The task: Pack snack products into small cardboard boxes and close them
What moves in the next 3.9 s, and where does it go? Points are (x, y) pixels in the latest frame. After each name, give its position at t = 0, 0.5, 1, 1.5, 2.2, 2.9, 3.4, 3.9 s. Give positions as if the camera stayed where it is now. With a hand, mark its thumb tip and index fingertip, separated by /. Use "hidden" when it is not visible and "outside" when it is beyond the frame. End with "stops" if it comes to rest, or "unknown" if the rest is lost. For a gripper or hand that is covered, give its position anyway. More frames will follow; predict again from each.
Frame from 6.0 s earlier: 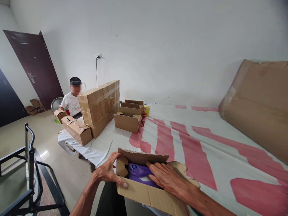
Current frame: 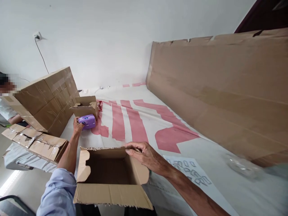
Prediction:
small cardboard box with ragged flaps: (112, 175) (112, 164) (101, 137) (104, 136) (88, 128) (87, 119) (87, 113) (87, 113)
small taped cardboard box: (50, 148) (50, 148) (50, 148) (50, 148) (50, 148) (50, 148) (58, 150) (69, 159)
green utility knife: (141, 164) (141, 164) (141, 164) (141, 164) (141, 164) (130, 159) (130, 157) (132, 154)
left hand: (83, 118)/(81, 116) (86, 118)/(81, 114) (83, 154)/(77, 147) (95, 162)/(93, 151) (98, 143)/(92, 139) unknown
right hand: (124, 150)/(121, 151) (127, 142)/(126, 147) (113, 124)/(116, 128) (116, 127)/(116, 128) (98, 116)/(99, 114) (132, 164)/(129, 156) (135, 164)/(130, 156) (137, 163)/(133, 156)

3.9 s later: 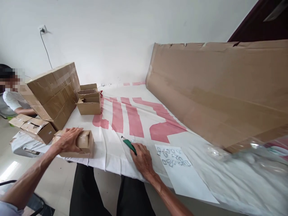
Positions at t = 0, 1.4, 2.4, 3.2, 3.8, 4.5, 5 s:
small taped cardboard box: (74, 144) (94, 154) (95, 153) (95, 153) (97, 153) (97, 150) (97, 151)
green utility knife: (129, 145) (128, 145) (127, 146) (121, 142) (125, 140) (131, 132) (133, 138)
left hand: (81, 151)/(86, 131) (88, 161)/(86, 146) (87, 165)/(84, 144) (86, 160)/(84, 142) (87, 159)/(86, 142) (90, 164)/(85, 138) (90, 164)/(84, 137)
right hand: (133, 150)/(130, 144) (125, 145)/(126, 145) (121, 143)/(119, 143) (119, 141)/(118, 143) (120, 141)/(132, 145) (133, 135)/(129, 133) (111, 148)/(110, 144)

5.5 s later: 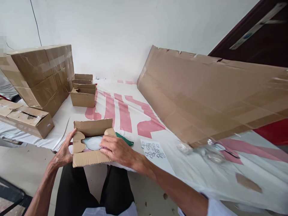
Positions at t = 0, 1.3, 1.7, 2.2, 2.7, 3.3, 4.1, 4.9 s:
small taped cardboard box: (93, 144) (95, 149) (94, 145) (97, 144) (100, 144) (102, 140) (103, 140) (106, 143)
pink and white soft pack: (94, 143) (105, 146) hidden hidden hidden (100, 139) (97, 138) (99, 140)
left hand: (83, 156)/(77, 128) (90, 164)/(83, 136) (97, 161)/(92, 140) (100, 159)/(93, 139) (100, 160)/(93, 138) (84, 151)/(79, 131) (78, 147)/(77, 128) unknown
right hand: (101, 148)/(103, 152) (108, 145)/(102, 139) (91, 152)/(89, 151) (92, 148)/(91, 150) (93, 144)/(95, 149) (175, 131)/(173, 136) (162, 152)/(157, 155) (163, 156)/(155, 155)

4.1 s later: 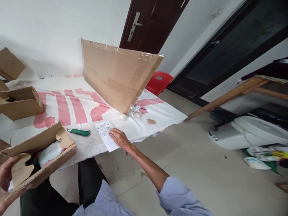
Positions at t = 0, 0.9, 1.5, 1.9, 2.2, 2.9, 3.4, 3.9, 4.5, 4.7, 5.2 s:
small taped cardboard box: (40, 159) (36, 165) (33, 172) (25, 176) (23, 183) (14, 196) outside stops
pink and white soft pack: (50, 154) (51, 156) (51, 158) (51, 161) (54, 160) (45, 158) (45, 147) (10, 133) (28, 124) (31, 129) (29, 122)
green utility knife: (80, 132) (80, 132) (68, 141) (48, 159) stops
right hand: (110, 133)/(109, 137) (112, 136)/(108, 138) (71, 140)/(69, 144) (57, 158)/(56, 156) (59, 161)/(50, 157) (51, 156)/(35, 153) (42, 146)/(25, 138) (21, 128)/(22, 115) (33, 120)/(39, 124) (34, 126)/(44, 130) (33, 122)/(40, 121)

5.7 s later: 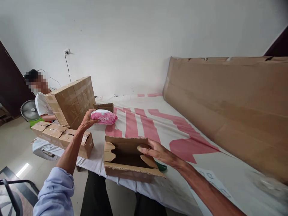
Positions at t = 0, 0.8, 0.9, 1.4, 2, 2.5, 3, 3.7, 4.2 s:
small taped cardboard box: (130, 159) (136, 163) (135, 163) (119, 139) (102, 129) (101, 118) (101, 115) stops
pink and white soft pack: (104, 117) (109, 123) (107, 123) (103, 123) hidden hidden hidden hidden hidden
small taped cardboard box with striped tear: (77, 143) (77, 143) (77, 143) (77, 143) (77, 143) (77, 143) (79, 143) (110, 153) (109, 153)
green utility knife: (161, 167) (161, 167) (161, 167) (161, 167) (150, 159) (143, 154) stops
left hand: (99, 121)/(97, 112) (107, 119)/(105, 116) (106, 120)/(104, 117) (95, 133)/(93, 132) (109, 141)/(104, 141) (107, 124)/(105, 123) (92, 145)/(97, 127) (109, 164)/(110, 136) (98, 162)/(96, 138)
right hand: (138, 146)/(136, 142) (144, 150)/(142, 153) (143, 148)/(140, 151) (130, 132)/(130, 136) (116, 128)/(115, 125) (145, 159)/(145, 154) (147, 160)/(146, 156) stops

